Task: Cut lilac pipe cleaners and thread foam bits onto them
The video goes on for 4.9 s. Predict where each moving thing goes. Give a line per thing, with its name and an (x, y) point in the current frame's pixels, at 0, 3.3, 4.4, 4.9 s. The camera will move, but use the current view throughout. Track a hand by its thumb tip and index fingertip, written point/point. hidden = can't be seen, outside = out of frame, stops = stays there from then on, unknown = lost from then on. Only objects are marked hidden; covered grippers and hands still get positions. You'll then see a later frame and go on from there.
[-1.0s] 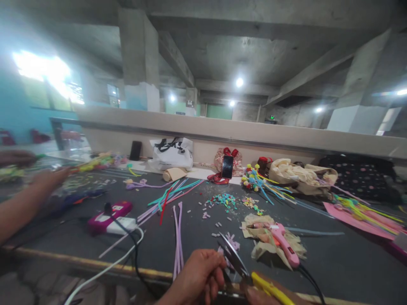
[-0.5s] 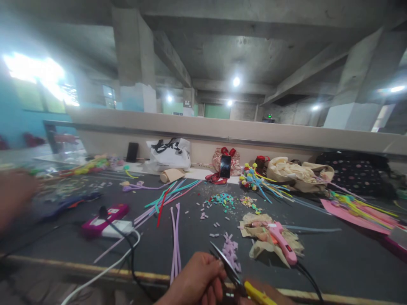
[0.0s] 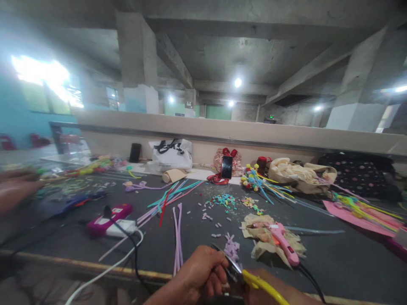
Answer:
scissors with yellow and red handles: hidden (233, 270) (269, 259) (325, 221)
short lilac pipe cleaner piece: (226, 258) (216, 248) (218, 234) hidden
left hand: (226, 257)/(229, 268) (214, 247)/(215, 254) (215, 233)/(209, 246) (212, 227)/(209, 233)

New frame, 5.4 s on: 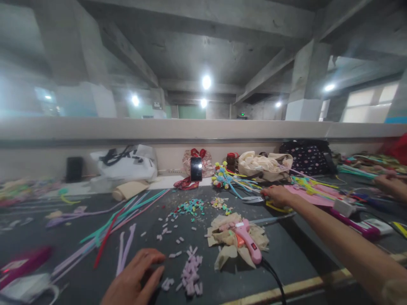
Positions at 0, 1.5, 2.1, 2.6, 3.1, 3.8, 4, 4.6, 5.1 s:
pile of lilac bits: (191, 272) (170, 243) (170, 251) (170, 251) (170, 251) (162, 237) (159, 235) (160, 231) (161, 228)
long lilac pipe cleaner: (128, 247) (128, 247) (128, 247) (128, 247) (128, 247) (105, 304) (99, 289) (91, 288) (116, 297)
long lilac pipe cleaner: hidden (130, 262) (130, 262) (130, 262) (130, 262) hidden hidden hidden (115, 244)
long lilac pipe cleaner: (121, 250) (121, 250) (121, 250) (121, 250) (121, 250) (104, 259) (100, 258) (97, 254) (122, 263)
left hand: (163, 268)/(166, 265) (202, 233)/(201, 233) (216, 248)/(219, 250) (193, 242)/(197, 247) (151, 241)/(157, 242) (135, 280)/(134, 293) (134, 281)/(132, 294) (111, 288)/(128, 269) (89, 280)/(106, 263)
right hand: (267, 200)/(265, 196) (261, 256)/(253, 255) (235, 263)/(238, 263) (257, 265)/(248, 264) (206, 298)/(212, 292) (175, 263)/(171, 266) (170, 256)/(165, 255) (143, 246)/(145, 240) (148, 264)/(148, 268)

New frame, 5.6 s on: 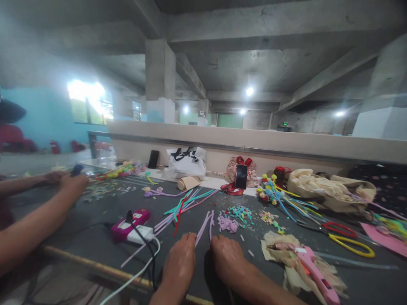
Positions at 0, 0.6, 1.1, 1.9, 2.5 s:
long lilac pipe cleaner: (211, 237) (242, 250) (225, 252) (226, 254) (251, 248)
long lilac pipe cleaner: (202, 229) (200, 215) (183, 235) stops
long lilac pipe cleaner: (202, 233) (202, 216) (196, 235) stops
single lilac bit: hidden hidden (243, 236) (227, 226) (241, 227)
left hand: (188, 248)/(197, 244) (197, 227)/(199, 222) (222, 227)/(225, 232) (223, 230)/(228, 239) (241, 248)/(245, 265)
right hand: (219, 257)/(213, 252) (245, 250)/(236, 239) (247, 256)/(242, 260) (228, 227)/(228, 230) (239, 224)/(239, 228)

